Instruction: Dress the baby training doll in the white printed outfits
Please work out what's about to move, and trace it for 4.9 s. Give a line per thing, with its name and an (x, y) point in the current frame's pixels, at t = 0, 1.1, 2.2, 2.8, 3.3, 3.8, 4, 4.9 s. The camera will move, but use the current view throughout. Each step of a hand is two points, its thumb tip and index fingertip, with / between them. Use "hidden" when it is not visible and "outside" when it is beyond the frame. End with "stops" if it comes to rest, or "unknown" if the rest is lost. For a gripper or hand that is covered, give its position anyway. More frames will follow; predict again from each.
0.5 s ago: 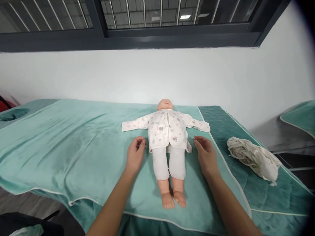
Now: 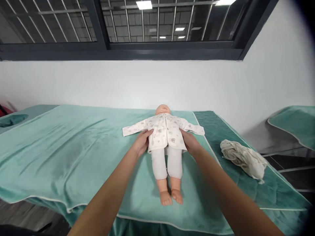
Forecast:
baby training doll: (166, 142) (171, 135) stops
white printed baby shirt: (166, 132) (172, 126) stops
left hand: (155, 130)/(157, 129) (158, 126)/(159, 122) (138, 127)/(135, 123) (133, 126)/(129, 125) (129, 121)/(126, 119) (127, 123)/(124, 117) (133, 121)/(133, 117) (136, 120)/(136, 123)
right hand: (177, 128)/(174, 131) (184, 124)/(182, 126) (200, 125)/(205, 124) (203, 123)/(204, 124) (209, 123)/(211, 122) (206, 124)/(212, 120) (199, 123)/(202, 118) (195, 130)/(195, 123)

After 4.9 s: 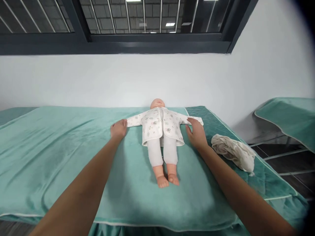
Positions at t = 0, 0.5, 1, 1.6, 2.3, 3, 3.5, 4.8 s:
left hand: (126, 120)/(127, 123) (125, 120)/(125, 122) (125, 120)/(125, 122) (147, 134)/(146, 128) (135, 131)/(135, 131) (135, 133)/(133, 127) (137, 135)/(139, 132) (149, 163)/(151, 154)
right hand: (187, 126)/(186, 120) (180, 141)/(177, 135) (181, 139)/(179, 131) (187, 133)/(186, 132) (188, 133)/(188, 130) (188, 134)/(186, 130) (188, 136)/(184, 132) (232, 153)/(235, 141)

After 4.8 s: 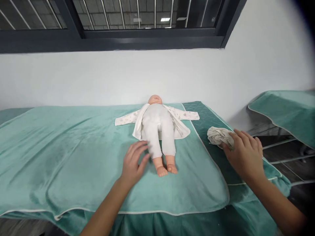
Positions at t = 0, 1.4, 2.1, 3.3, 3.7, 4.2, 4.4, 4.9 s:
white printed baby pants: (224, 139) (212, 148) (182, 171) hidden hidden hidden (148, 232) (174, 215)
left hand: (148, 155)/(150, 147) (166, 167)/(170, 157) (172, 185)/(179, 179) unknown
right hand: (225, 143)/(228, 132) (207, 148)/(200, 145) (191, 118)/(180, 113) unknown

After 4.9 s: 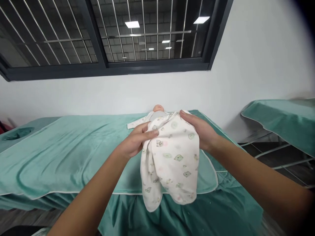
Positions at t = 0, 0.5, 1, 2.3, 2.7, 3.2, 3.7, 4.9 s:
baby training doll: (159, 117) (159, 117) (159, 117) (159, 117) (159, 117) (163, 119) (163, 125) (164, 128)
white printed baby pants: (170, 157) (163, 147) (163, 149) (167, 156) (167, 149) (168, 148) (167, 145) (162, 141)
left hand: (158, 132)/(164, 126) (164, 139)/(168, 134) (165, 130)/(168, 129) (173, 146)/(175, 139) (172, 135)/(173, 130) (167, 135)/(174, 129) (165, 130)/(167, 126) (158, 124)/(158, 129)
right hand: (178, 114)/(167, 120) (170, 125)/(164, 125) (170, 137)/(163, 136) (179, 143)/(177, 142) (178, 134)/(176, 133) (179, 135)/(177, 134) (177, 131)/(177, 130) (163, 133)/(162, 133)

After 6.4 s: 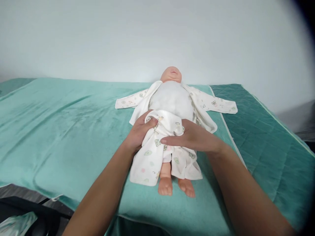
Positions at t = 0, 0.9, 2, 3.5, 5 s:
white printed baby pants: (165, 148) (169, 146) (185, 181) (171, 187) (172, 154)
left hand: (158, 118)/(160, 115) (161, 122)/(162, 119) (175, 175)/(167, 171) (151, 178)/(151, 185) (150, 125)/(153, 121)
right hand: (164, 142)/(160, 135) (166, 139)/(162, 133) (171, 163)/(175, 156) (166, 163)/(171, 157) (194, 127)/(185, 133)

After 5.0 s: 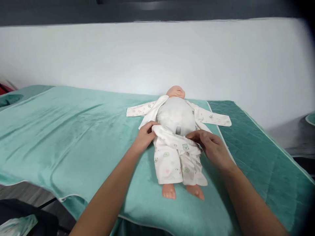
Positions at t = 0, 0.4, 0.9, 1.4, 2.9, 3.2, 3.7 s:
white printed baby pants: (178, 156) (177, 155) (177, 157) (177, 157) (177, 150) (177, 151) (176, 147)
left hand: (159, 130)/(161, 128) (153, 122)/(161, 124) (161, 139)/(165, 132) (162, 139)/(162, 135) (178, 116)/(175, 117) (172, 125)/(170, 121) (166, 108)/(162, 110)
right hand: (196, 134)/(189, 139) (195, 134)/(197, 142) (194, 145)/(197, 146) (195, 136)/(197, 138) (191, 123)/(193, 124) (193, 127)/(195, 127) (192, 120)/(194, 122)

